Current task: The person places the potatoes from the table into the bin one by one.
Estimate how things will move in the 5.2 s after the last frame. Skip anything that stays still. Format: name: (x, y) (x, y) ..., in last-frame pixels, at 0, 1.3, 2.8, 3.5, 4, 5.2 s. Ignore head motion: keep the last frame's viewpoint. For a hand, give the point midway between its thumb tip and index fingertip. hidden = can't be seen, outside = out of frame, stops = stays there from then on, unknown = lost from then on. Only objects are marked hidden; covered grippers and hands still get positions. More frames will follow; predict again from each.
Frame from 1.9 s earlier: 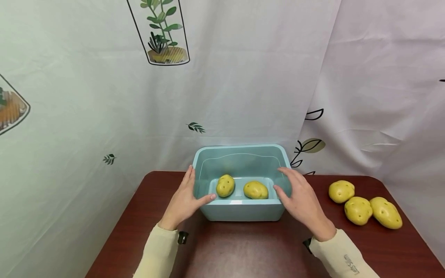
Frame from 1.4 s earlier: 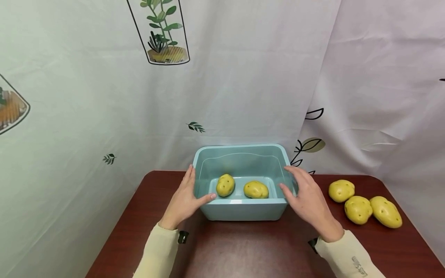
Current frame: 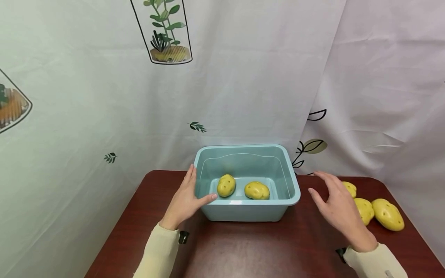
right hand: (312, 183) (336, 191) (354, 201) (358, 205) (357, 206) (356, 209)

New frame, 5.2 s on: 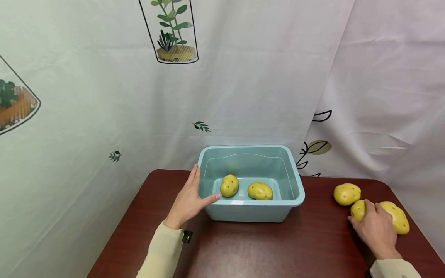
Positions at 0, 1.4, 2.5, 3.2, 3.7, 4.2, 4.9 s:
yellow potato: (363, 212) (362, 210) (358, 202) (353, 198) (350, 196) (346, 194) (341, 193)
right hand: (361, 211) (364, 210) (358, 204) (354, 200) (349, 196) (346, 194) (340, 192)

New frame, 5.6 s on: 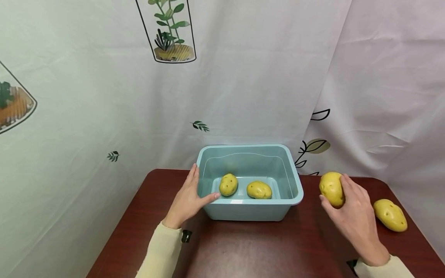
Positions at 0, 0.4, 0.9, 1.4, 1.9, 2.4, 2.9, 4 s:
yellow potato: (334, 189) (330, 187) (326, 186) (321, 183) (316, 182) (310, 180) (301, 179) (288, 178)
right hand: (333, 188) (329, 187) (324, 185) (319, 183) (314, 182) (307, 180) (298, 180) (283, 179)

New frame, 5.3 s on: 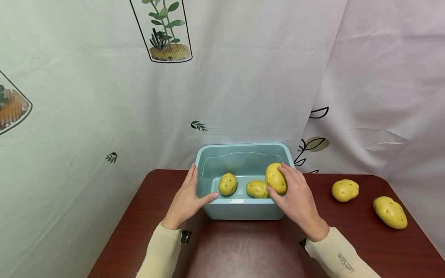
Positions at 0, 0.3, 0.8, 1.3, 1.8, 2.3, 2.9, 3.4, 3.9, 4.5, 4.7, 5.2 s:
yellow potato: (277, 178) (276, 179) (269, 197) stops
right hand: (272, 179) (271, 180) (277, 179) (285, 179) (293, 180) (303, 182) (317, 182) (327, 185) (338, 188) (353, 192) (357, 193) (363, 197)

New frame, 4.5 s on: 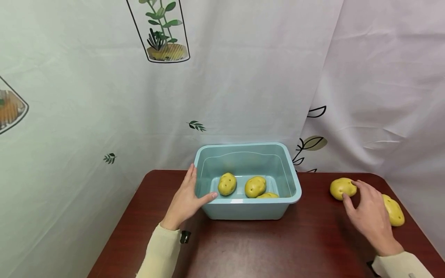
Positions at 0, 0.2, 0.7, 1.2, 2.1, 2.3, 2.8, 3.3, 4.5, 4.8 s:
long yellow potato: (391, 210) (391, 210) (391, 210) (391, 210) (379, 204) (380, 204) (380, 204) (381, 205) (379, 201) (376, 199)
right hand: (351, 190) (355, 191) (361, 195) (371, 196) (383, 201) (385, 203) (387, 203) (387, 204) (385, 198) (380, 195)

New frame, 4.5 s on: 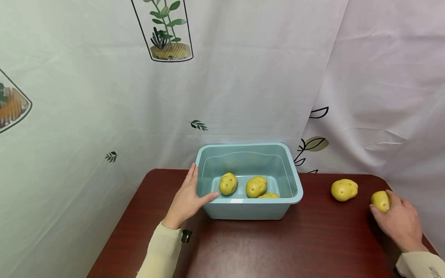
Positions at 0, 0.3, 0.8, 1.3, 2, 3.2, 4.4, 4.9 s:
long yellow potato: (382, 202) (379, 200) (373, 196) (369, 193) (362, 189) (350, 185) (338, 183) (333, 182)
right hand: (386, 200) (382, 197) (373, 192) (366, 188) (358, 185) (346, 181) (333, 179) (326, 178)

